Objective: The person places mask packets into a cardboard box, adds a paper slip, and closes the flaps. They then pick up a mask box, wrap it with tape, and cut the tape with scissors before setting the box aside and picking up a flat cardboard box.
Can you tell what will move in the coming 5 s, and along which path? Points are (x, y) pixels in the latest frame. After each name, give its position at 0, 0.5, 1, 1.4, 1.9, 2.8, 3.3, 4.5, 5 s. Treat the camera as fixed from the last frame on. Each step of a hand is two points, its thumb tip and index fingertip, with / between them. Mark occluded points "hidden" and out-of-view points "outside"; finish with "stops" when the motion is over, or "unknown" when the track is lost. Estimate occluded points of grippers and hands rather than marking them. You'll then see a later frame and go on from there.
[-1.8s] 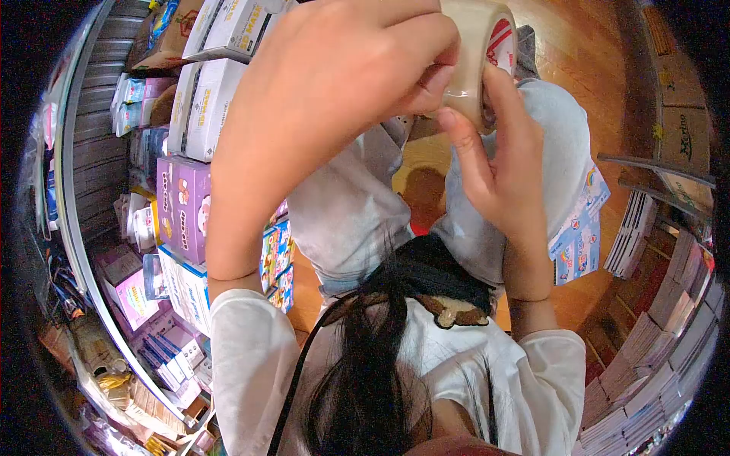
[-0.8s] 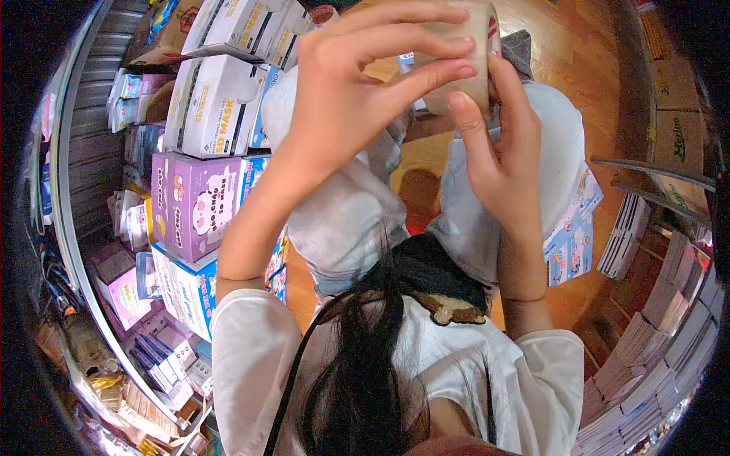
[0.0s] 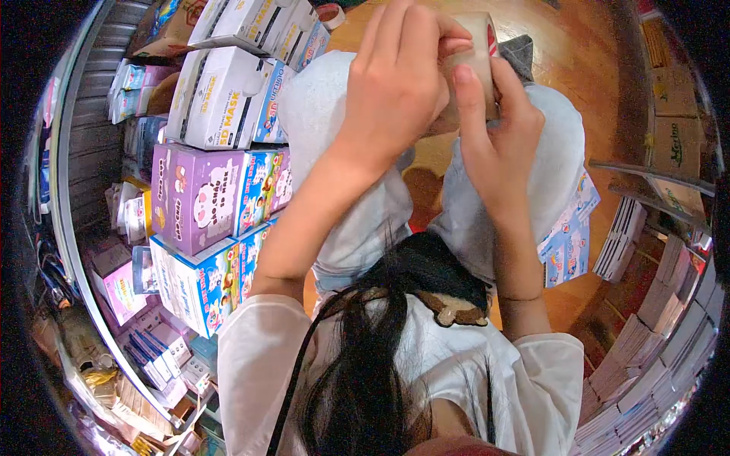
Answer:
roll of clear packing tape: (470, 66) (421, 68) (419, 59) (435, 54) (450, 32) (426, 1) (399, 37) (397, 62) (401, 63)
blue and white 5D Umino mask box: (435, 66) (435, 66) (435, 66) (435, 66) (435, 66) (435, 66) (422, 75) (438, 86) (444, 83)
left hand: (441, 38)/(441, 30) outside (390, 7)/outside outside outside outside (377, 70)/(372, 78) (408, 86)/(400, 94) (414, 89)/(406, 94)
right hand: (456, 73)/(469, 79) (408, 108)/(449, 62) (414, 94)/(456, 43) (438, 82)/(464, 24) (454, 52)/outside (456, 8)/outside (412, 42)/(391, 23) (403, 71)/(391, 52) (402, 72)/(398, 51)

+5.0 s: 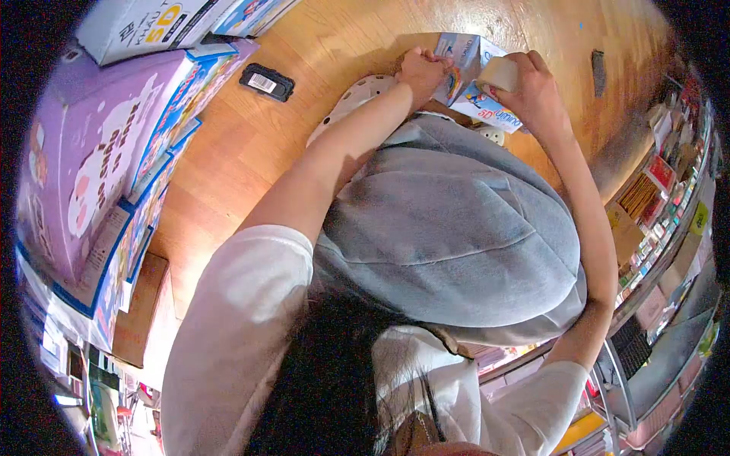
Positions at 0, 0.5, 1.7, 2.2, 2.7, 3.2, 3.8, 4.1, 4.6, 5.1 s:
roll of clear packing tape: (501, 75) (502, 80) (501, 81) (504, 81) (503, 85) (514, 85) (511, 80) (505, 74) (498, 72) (521, 83)
blue and white 5D Umino mask box: (473, 80) (469, 76) (474, 74) (477, 75) (486, 78) (485, 78) (487, 78) (487, 79) stops
left hand: (446, 64)/(433, 61) (447, 61)/(433, 60) (453, 70)/(447, 72) (460, 63)/(450, 55) (480, 103)/(496, 67) (466, 93)/(489, 60) (455, 79)/(491, 55) (456, 80)/(491, 53) (456, 91)/(482, 69) (452, 108)/(478, 74)
right hand: (492, 84)/(510, 60) (496, 90)/(511, 68) (499, 95)/(509, 65) (502, 95)/(511, 65) (508, 99)/(512, 68) (517, 100)/(519, 73) (506, 91)/(513, 67) (504, 86)/(505, 61) (494, 79)/(500, 59) (515, 87)/(520, 65)

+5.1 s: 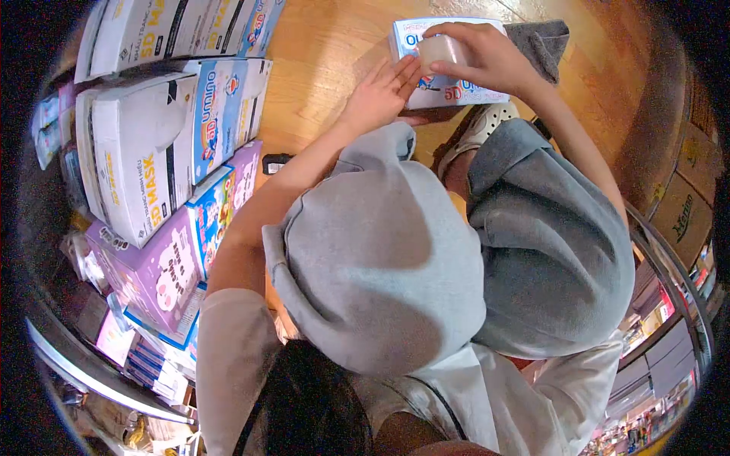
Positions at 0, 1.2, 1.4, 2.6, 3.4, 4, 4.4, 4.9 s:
roll of clear packing tape: (443, 54) (489, 72) (503, 78) (528, 94) stops
blue and white 5D Umino mask box: (449, 65) (448, 72) (451, 72) (457, 74) hidden hidden (459, 72) (464, 71)
left hand: (419, 118)/(419, 70) (400, 111)/(417, 71) (403, 110)/(416, 71) (414, 91)/(428, 62) unknown
right hand: (437, 65)/(430, 35) (496, 63)/(504, 68) (504, 71)/(511, 72) (529, 83)/(539, 93) (531, 84)/(542, 91) (525, 84)/(535, 88) stops

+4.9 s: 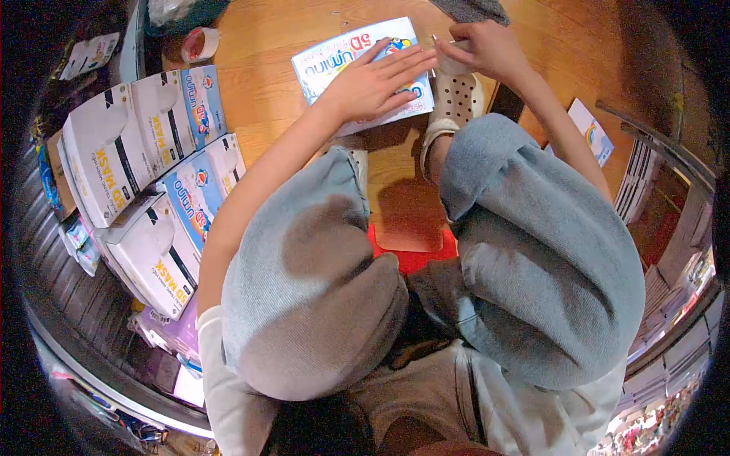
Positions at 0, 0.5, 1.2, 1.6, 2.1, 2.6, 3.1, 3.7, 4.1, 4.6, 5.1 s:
roll of clear packing tape: (455, 57) (456, 57) (447, 53) (429, 35) (437, 33) (438, 4) (458, 19) (451, 18) stops
blue and white 5D Umino mask box: (364, 74) (364, 76) (357, 77) (349, 74) (348, 74) (350, 86) stops
red-handled scissors: hidden hidden hidden (459, 75) (459, 75) (459, 75) (459, 75) (455, 68) (455, 71) (486, 85) (460, 88)
left hand: (407, 93)/(428, 64) (326, 116)/(344, 88) (330, 113)/(346, 85) (328, 113)/(340, 82) (329, 114)/(339, 82) (399, 31)/(393, 11) (432, 31)/(429, 13) (425, 27)/(420, 18) (421, 28)/(420, 18) (422, 26)/(418, 17) (430, 23)/(421, 14)
right hand: (441, 43)/(464, 43) (442, 43)/(459, 41) (435, 41)/(451, 37) (419, 24)/(445, 24) (421, 26)/(436, 17) outside (489, 31)/(497, 31) (465, 85)/(465, 81) (470, 82)/(474, 79) (499, 108)/(494, 91) (470, 113)/(461, 92)

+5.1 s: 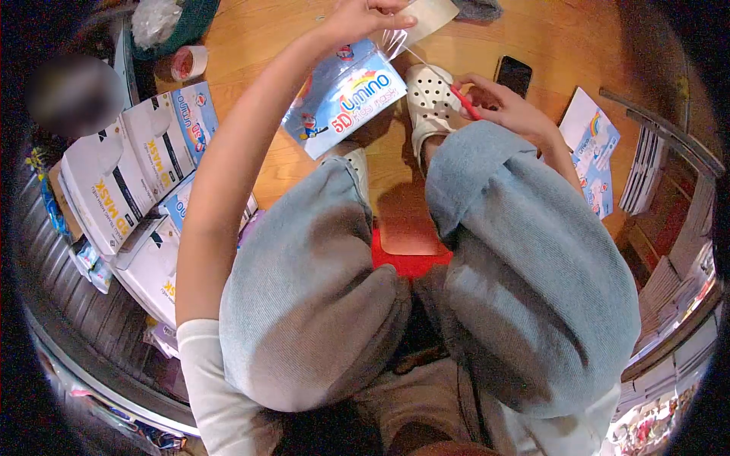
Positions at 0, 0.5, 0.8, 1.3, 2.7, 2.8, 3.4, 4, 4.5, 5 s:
roll of clear packing tape: (428, 16) (428, 18) (427, 19) (427, 16) (174, 66) stops
red-handled scissors: (452, 89) (432, 70) (430, 67) (431, 65) (426, 36) stops
left hand: (414, 22)/(405, 12) (412, 21)/(412, 16) (412, 22)/(410, 13) (412, 18)/(411, 14) (187, 66)/(174, 65) (186, 61)/(172, 62) (286, 64)/(287, 63) stops
right hand: (466, 114)/(454, 92) (443, 90)/(429, 74) (441, 86)/(430, 71) (443, 86)/(428, 69) (449, 48)/(441, 33) (445, 47)/(438, 33) (383, 38)/(383, 45) (374, 41)/(376, 52) (369, 33)/(366, 48) (364, 41)/(372, 36)

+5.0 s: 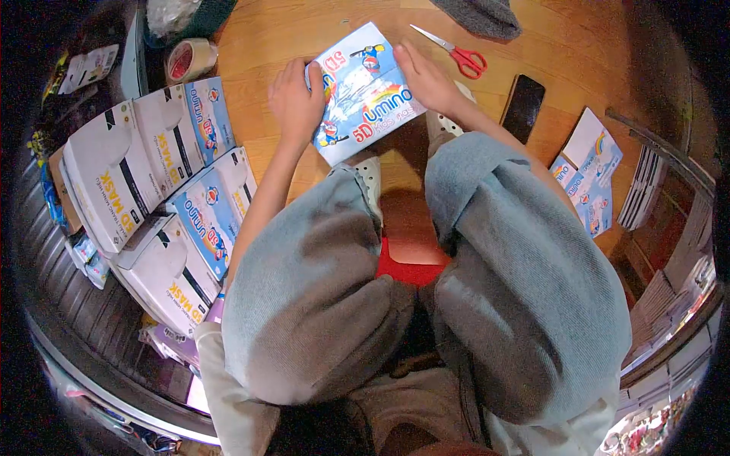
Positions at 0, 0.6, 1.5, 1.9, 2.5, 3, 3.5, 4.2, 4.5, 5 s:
blue and white 5D Umino mask box: (364, 95) (360, 94) (115, 352) (209, 432) (279, 439) (287, 397) (284, 396) (298, 432) (298, 432) hidden
left hand: (316, 67)/(310, 68) (293, 72)/(286, 60) (206, 420)/(128, 418) (247, 438)/(232, 437) (307, 435)/(300, 432) (313, 404)/(306, 402) (306, 400)/(299, 400) (308, 455)/(302, 452) outside/(267, 455) outside
right hand: (395, 51)/(399, 46) (410, 48)/(408, 44) unknown

